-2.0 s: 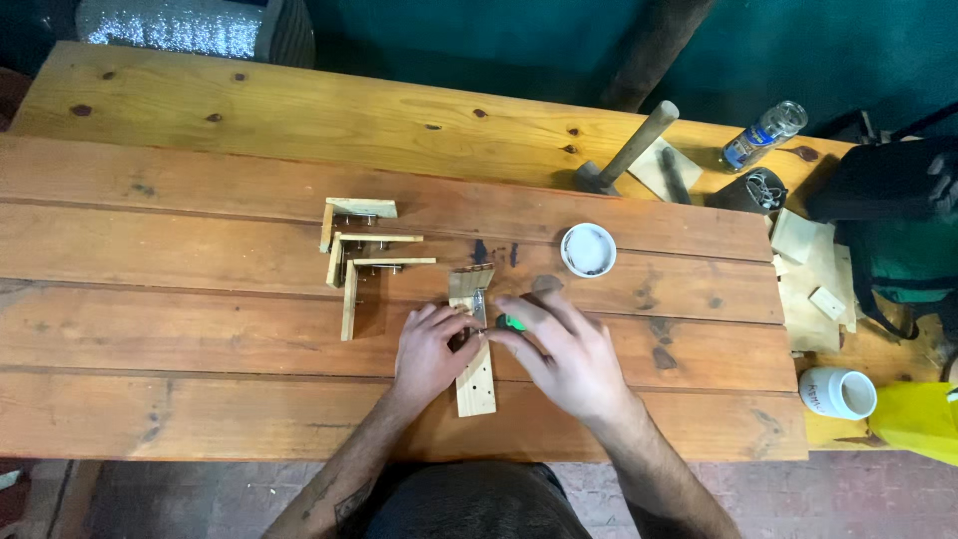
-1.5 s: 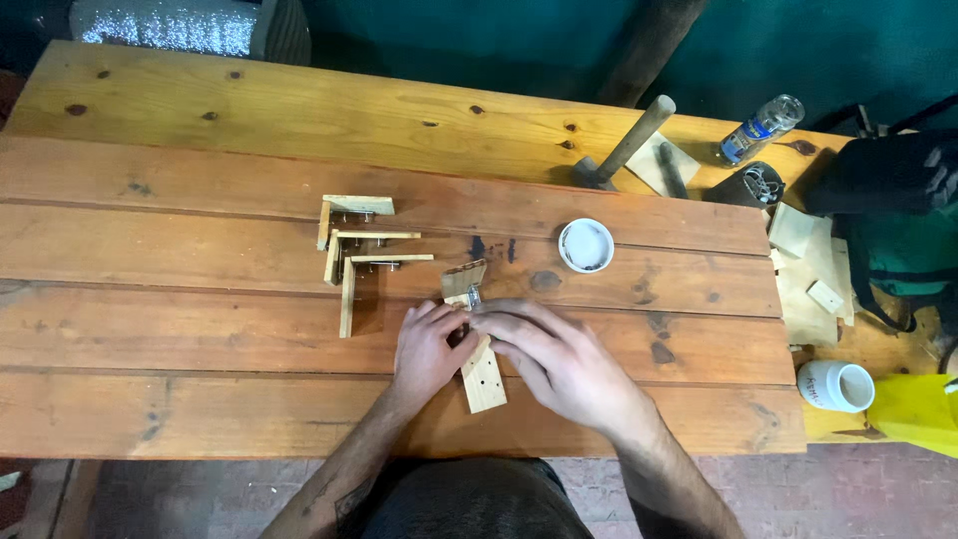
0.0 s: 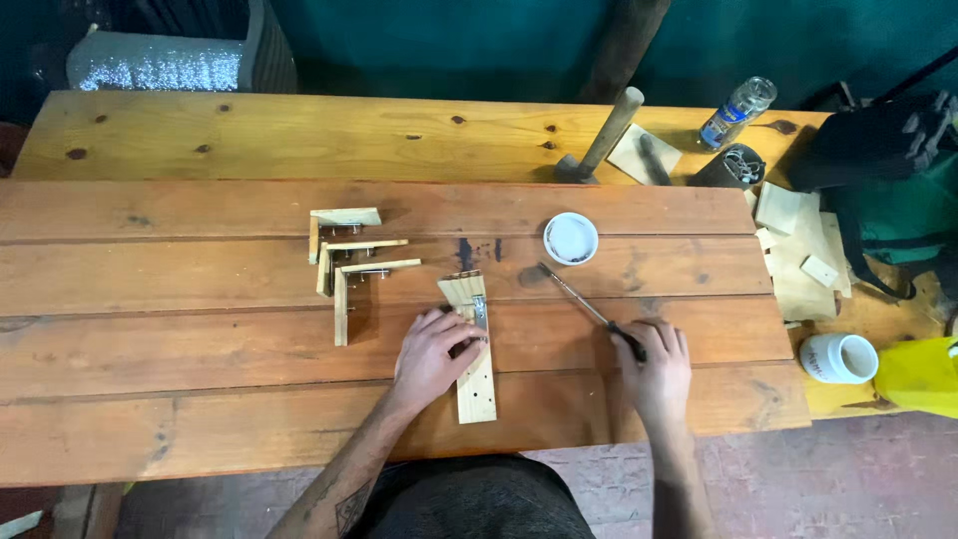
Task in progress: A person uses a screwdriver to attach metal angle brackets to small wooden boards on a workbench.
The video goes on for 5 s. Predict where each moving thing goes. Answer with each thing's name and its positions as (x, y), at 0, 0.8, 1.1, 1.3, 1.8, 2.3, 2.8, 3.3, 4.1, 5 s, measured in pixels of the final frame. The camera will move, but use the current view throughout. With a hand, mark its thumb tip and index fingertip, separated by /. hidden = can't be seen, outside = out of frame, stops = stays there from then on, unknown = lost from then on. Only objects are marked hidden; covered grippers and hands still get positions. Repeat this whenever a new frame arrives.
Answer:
large L-shaped wooden board assembly: (473, 338) (471, 336) (479, 330) (480, 332) (484, 340) (481, 355) (452, 347) (428, 345) (390, 295) (366, 291)
left hand: (481, 344)/(482, 339) (482, 350)/(481, 338) (471, 327)/(465, 312) (468, 323)/(457, 304) (472, 333)/(462, 306) (470, 340)/(454, 321) (460, 330)/(454, 305) (423, 330)/(429, 313) (380, 296)/(384, 284) (362, 390)/(353, 343)
right hand: (613, 335)/(625, 331) (491, 312)/(492, 304) (497, 306)/(497, 303) (497, 307)/(494, 296) (497, 309)/(491, 297) (496, 319)/(487, 307) (474, 324)/(475, 309) (455, 322)/(468, 300) (476, 303)/(472, 285) (462, 284)/(457, 279)

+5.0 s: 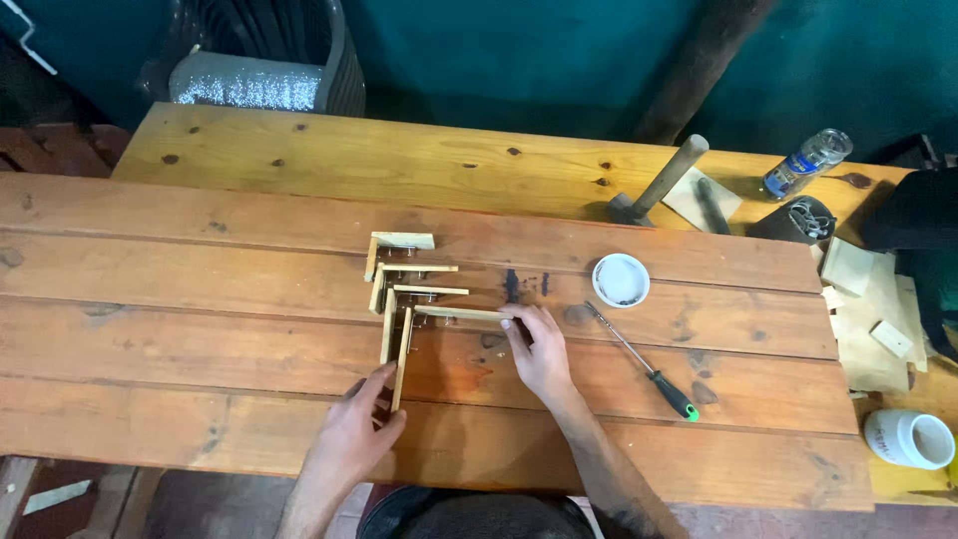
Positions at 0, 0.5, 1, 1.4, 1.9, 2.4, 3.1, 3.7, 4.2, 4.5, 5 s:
left hand: (399, 414)/(396, 367) (397, 418)/(391, 370) (326, 371)/(342, 353) (344, 376)/(354, 367) (348, 379)/(360, 374) (314, 340)/(324, 334) (301, 293)/(311, 286) (325, 369)/(337, 356) (325, 366)/(344, 352) (327, 284)/(330, 282) (393, 258)/(405, 241)
right hand: (507, 320)/(501, 314) (506, 323)/(497, 298) (521, 333)/(505, 309) (533, 307)/(523, 305) (552, 306)/(531, 308) (451, 364)/(446, 352) (478, 334)/(493, 286) (506, 296)/(521, 253) (493, 300)/(520, 245) (491, 300)/(519, 249) (496, 292)/(520, 248)

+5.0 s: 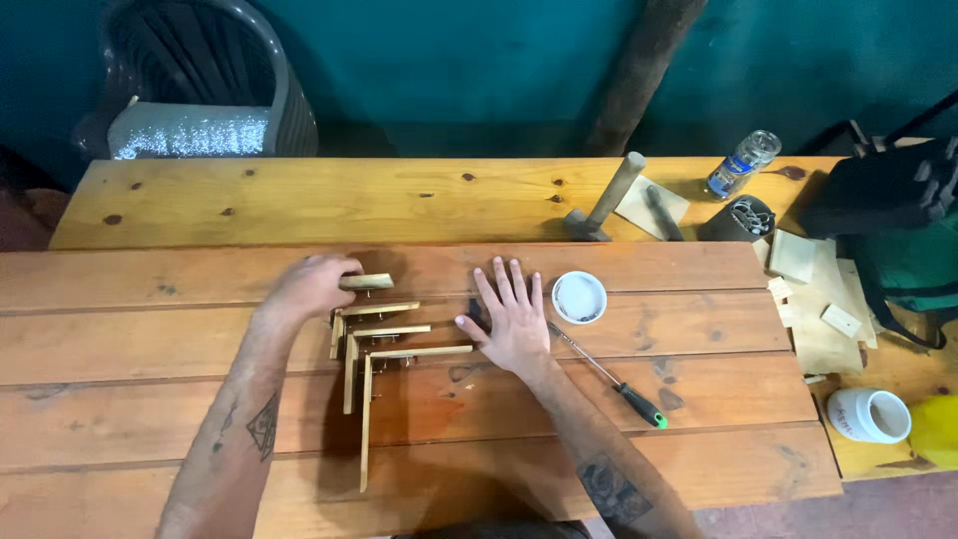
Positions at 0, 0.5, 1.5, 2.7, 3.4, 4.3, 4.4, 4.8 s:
small rectangular wooden board with holes: (365, 281) (303, 229) (477, 409) (505, 396) (524, 386) (515, 404) stops
short wooden board with metal bracket: (334, 295) (294, 279) (485, 435) (503, 432) (490, 428) (483, 412) stops
left hand: (350, 297)/(362, 277) (318, 249)/(304, 226) (486, 408)/(490, 393) (487, 410)/(486, 382) (504, 435)/(491, 395) (504, 426)/(491, 376) stops
right hand: (457, 321)/(477, 273) (458, 319)/(476, 273) (531, 387)/(522, 383) (522, 400)/(526, 393) (520, 398)/(528, 393) (578, 397)/(580, 394) (614, 393)/(629, 382) (642, 405)/(658, 384)

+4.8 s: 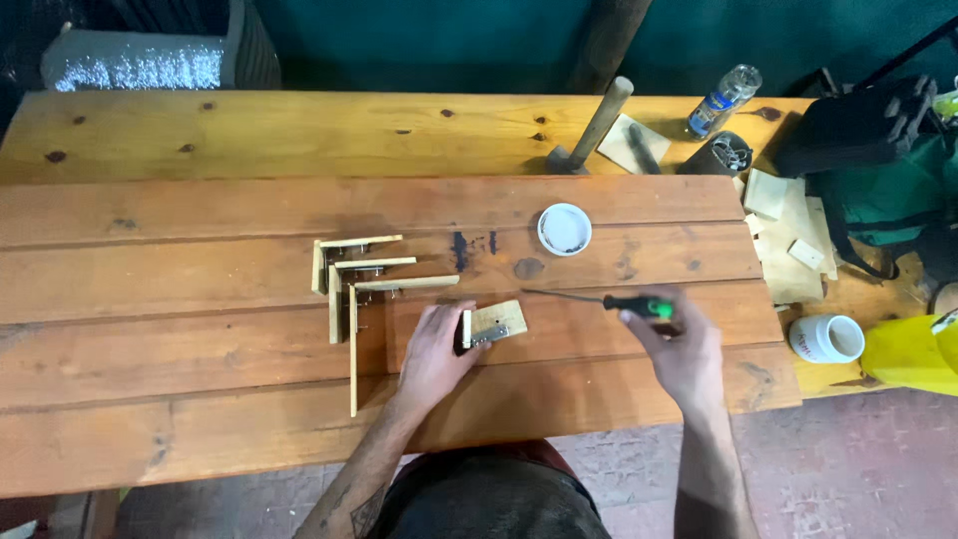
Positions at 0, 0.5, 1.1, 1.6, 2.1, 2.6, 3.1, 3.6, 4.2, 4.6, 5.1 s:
green and black screwdriver: (611, 302) (550, 305) (549, 306) (545, 305) (539, 305) (520, 304) (517, 301) (519, 311) (512, 314) (507, 302) (578, 353)
right hand: (625, 318)/(641, 297) (558, 309)/(587, 275) (554, 312)/(587, 284) (549, 311)/(584, 288) (547, 311)/(582, 288) (535, 312)/(546, 288) (548, 306)/(533, 291) (541, 310)/(539, 300) (522, 322)/(521, 303) (520, 313)/(519, 294) (507, 338)/(512, 332)

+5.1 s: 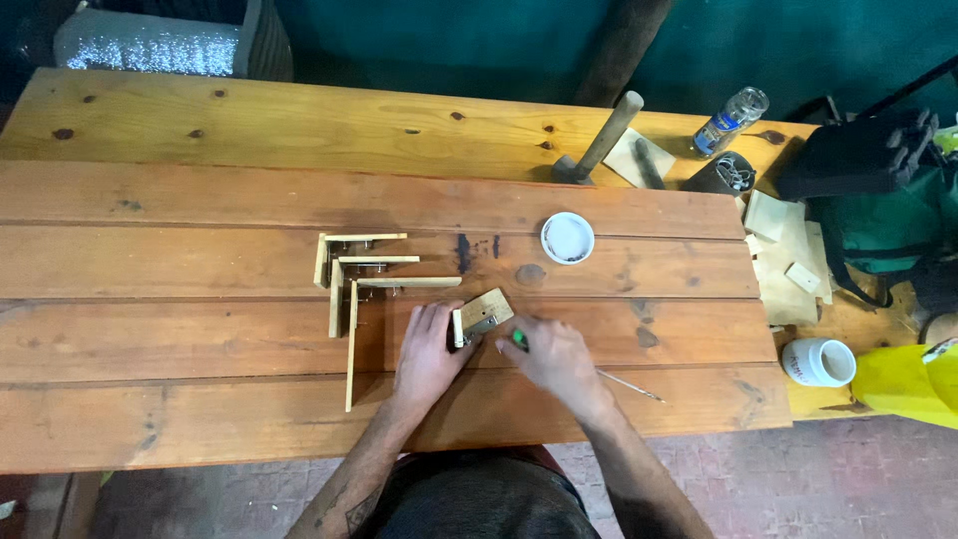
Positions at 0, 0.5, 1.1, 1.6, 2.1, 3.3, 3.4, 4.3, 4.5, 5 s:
green and black screwdriver: (576, 362) (586, 351) (670, 318) (654, 315) (592, 264) (506, 320) (512, 321) (504, 320) (508, 324) (505, 315)
right hand: (506, 343)/(511, 338) (524, 331)/(534, 331) (600, 283)/(603, 277) (593, 280)/(597, 274) (580, 270)/(576, 220) (502, 331)/(512, 301) (515, 329)/(526, 311) (530, 321)/(504, 312) (510, 331)/(514, 315) (512, 322)/(508, 292)

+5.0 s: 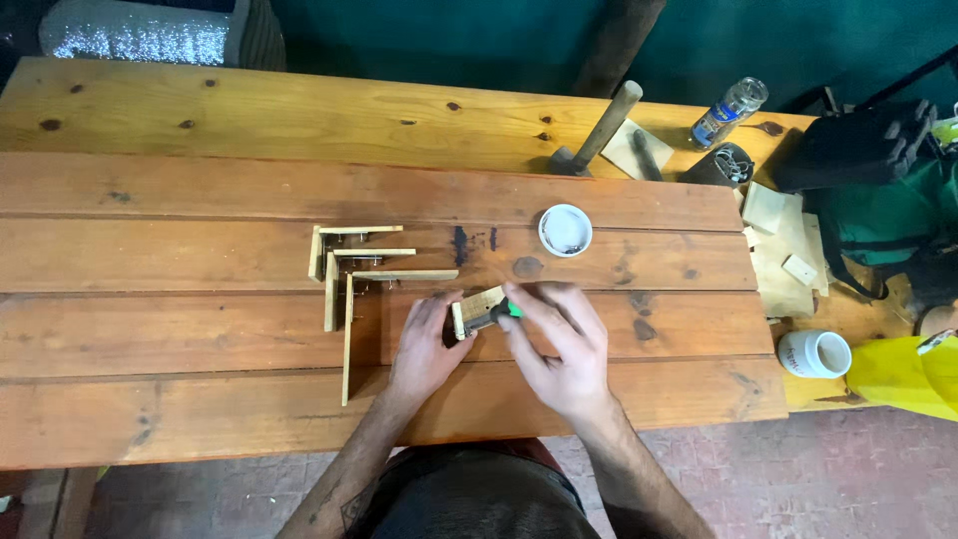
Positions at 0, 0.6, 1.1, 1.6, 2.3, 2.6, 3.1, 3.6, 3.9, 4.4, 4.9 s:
green and black screwdriver: (501, 311) (499, 315) (499, 312) (560, 349) (591, 268) (595, 286) (602, 360) (685, 356) (643, 331) (537, 352) (561, 360)
small rectangular wooden board with holes: (482, 307) (483, 307) (478, 309) (480, 303) (488, 309) (488, 308) (532, 314) (652, 322) stops
short wooden board with metal bracket: (458, 320) (459, 320) (458, 321) (457, 321) (458, 321) (454, 309) (451, 316) (450, 314) (457, 316) (455, 330) (484, 334)
left hand: (473, 334)/(462, 295) (472, 334)/(462, 297) (473, 336)/(462, 294) (469, 339)/(459, 296) (473, 338)/(459, 291) (464, 326)/(451, 280) (458, 326)/(455, 308) (452, 327)/(454, 303) (457, 325)/(459, 291) (464, 341)/(457, 319) (478, 354)/(474, 316)
right hand: (508, 318)/(504, 288) (503, 317)/(502, 291) (495, 318)/(492, 286) (484, 325)/(486, 320) (553, 245)/(549, 240) (539, 261)/(529, 247) (537, 344)/(548, 312) (638, 343)/(673, 334) (613, 315)/(627, 295) (470, 330)/(461, 315) (496, 325)/(495, 316)

